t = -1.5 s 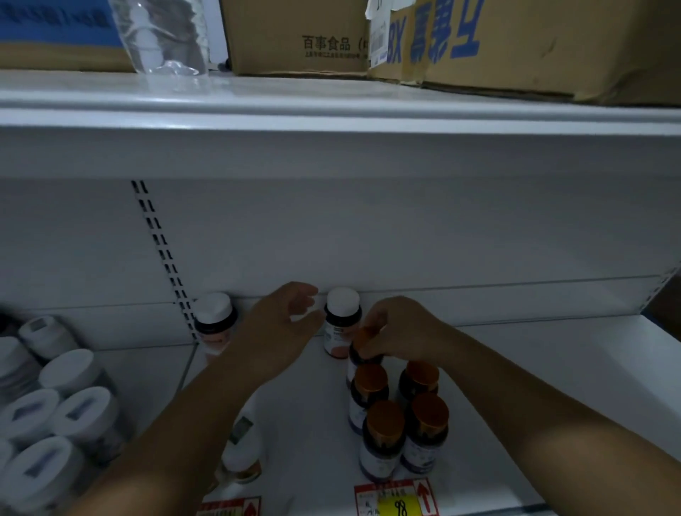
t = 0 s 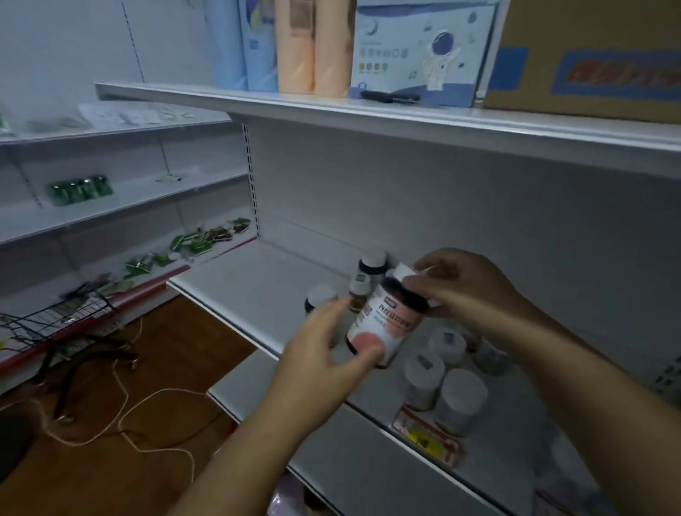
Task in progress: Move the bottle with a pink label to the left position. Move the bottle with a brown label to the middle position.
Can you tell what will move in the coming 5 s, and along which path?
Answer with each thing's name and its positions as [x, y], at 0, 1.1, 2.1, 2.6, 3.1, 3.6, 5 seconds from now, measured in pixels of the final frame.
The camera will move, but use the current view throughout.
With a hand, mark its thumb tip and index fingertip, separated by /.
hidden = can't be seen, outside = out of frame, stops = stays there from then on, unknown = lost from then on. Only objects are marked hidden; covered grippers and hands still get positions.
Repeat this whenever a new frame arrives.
dark bottle with pink label and white cap: [387, 317] [354, 318] stops
dark bottle with pink label and white cap: outside outside outside outside outside outside [363, 252]
small white bottle with orange-brown label: [360, 291] [352, 284] [388, 286] outside outside outside outside
left hand: [383, 347]/[369, 294] [312, 262]/[320, 261] [384, 316]/[392, 290] outside outside outside [313, 248]/[313, 231]
right hand: [406, 279]/[409, 272] [353, 282]/[357, 275] [421, 272]/[420, 263] outside outside outside [358, 231]/[369, 222]

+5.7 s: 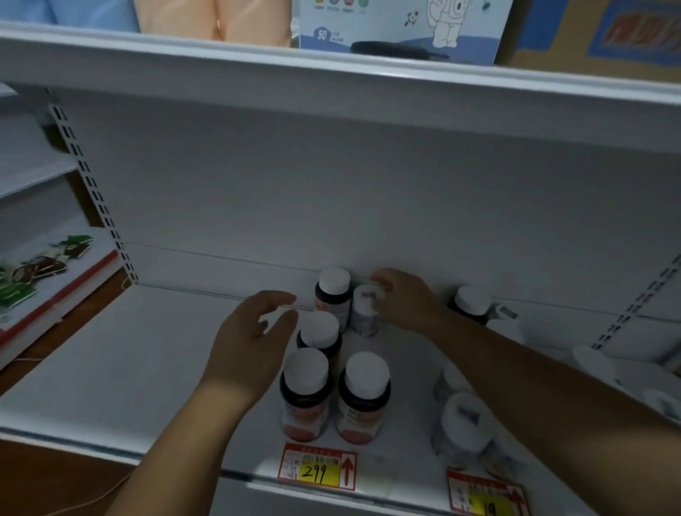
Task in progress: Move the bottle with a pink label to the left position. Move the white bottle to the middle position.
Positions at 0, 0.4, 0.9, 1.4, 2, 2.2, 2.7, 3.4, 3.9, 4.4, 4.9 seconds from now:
dark bottle with pink label and white cap: [469, 304] [469, 304] [469, 304] [469, 304] [469, 304] [469, 304] [469, 304] [469, 304] [469, 304] [467, 308] [494, 284]
white bottle with gold-trimmed label: [366, 309] [395, 296] [532, 345] [522, 385] [513, 387] stops
white bottle with gold-trimmed label: [504, 332] [504, 332] [504, 332] [504, 332] [496, 335] [543, 311] [571, 326] [488, 323] [470, 336] [475, 344] [475, 344]
left hand: [293, 308]/[301, 298] [377, 342]/[370, 299] [561, 395]/[543, 321] [508, 323]/[504, 296] [500, 326]/[498, 299] [502, 325]/[520, 319] [563, 366]/[541, 322] [469, 314]/[471, 297] [469, 327]/[470, 311] [478, 336]/[482, 319] [518, 351]/[477, 262]
right hand: [372, 301]/[374, 284] [395, 265]/[413, 271] [543, 294]/[549, 310] [506, 374]/[528, 369] [484, 346]/[498, 315] [550, 293]/[556, 288] [593, 291]/[586, 305] [478, 321]/[476, 301] [461, 344]/[467, 331] [480, 308]/[482, 301] [531, 240]/[534, 242]

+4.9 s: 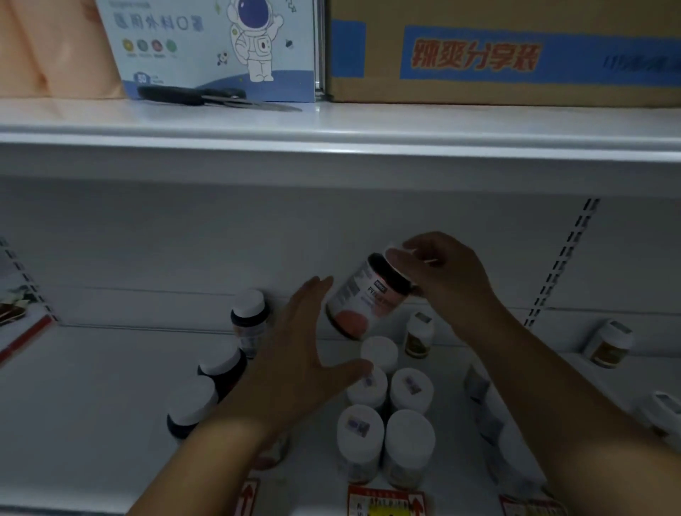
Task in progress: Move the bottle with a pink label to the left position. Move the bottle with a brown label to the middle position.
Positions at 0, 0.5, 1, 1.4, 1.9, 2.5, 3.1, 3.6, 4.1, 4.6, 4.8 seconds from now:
dark bottle with pink label and white cap: [370, 294] [295, 313] [263, 356] [274, 362] stops
dark bottle with pink label and white cap: [251, 320] [251, 320] [251, 320] [246, 313] [209, 281] [245, 289] [259, 336] stops
small white bottle with orange-brown label: [419, 333] [419, 333] [419, 333] [419, 333] [419, 333] [419, 333] [419, 333] [416, 321] outside outside outside
left hand: [372, 359]/[337, 275] [301, 347]/[270, 261] [194, 325]/[198, 302] [170, 339]/[176, 319] [165, 336]/[156, 283] [169, 325]/[158, 294] [213, 337]/[219, 292] [340, 371]/[340, 336] outside outside outside
right hand: [388, 248]/[399, 250] [338, 261]/[346, 258] [248, 360]/[266, 335] [219, 309]/[253, 289] [221, 243]/[215, 233] [235, 270]/[228, 248] [318, 297]/[323, 281] [424, 301]/[429, 301] outside outside outside/[680, 382]

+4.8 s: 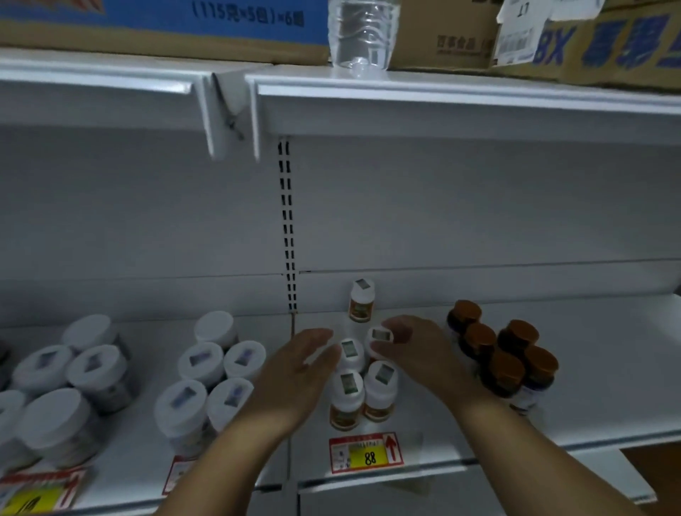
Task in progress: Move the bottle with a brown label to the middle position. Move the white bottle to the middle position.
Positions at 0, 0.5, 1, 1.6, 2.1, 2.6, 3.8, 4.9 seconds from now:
small white bottle with orange-brown label: [362, 300] [360, 300] [349, 301] [341, 324] [352, 330] [361, 330] hidden hidden
white bottle with white cap: [215, 330] [215, 330] [215, 330] [215, 330] [215, 330] [215, 330] [221, 327] [225, 296]
left hand: [337, 343]/[337, 330] [331, 350]/[333, 332] [359, 317]/[344, 271] [280, 326]/[259, 285] [296, 338]/[283, 305] [321, 356]/[323, 337] [142, 322]/[150, 303] [148, 319]/[126, 284]
right hand: [372, 339]/[378, 328] [355, 291]/[365, 280] [355, 267]/[364, 283] [330, 324]/[331, 309] [338, 331]/[342, 326] [365, 294]/[364, 287] [230, 341]/[208, 307] [214, 292]/[209, 260]

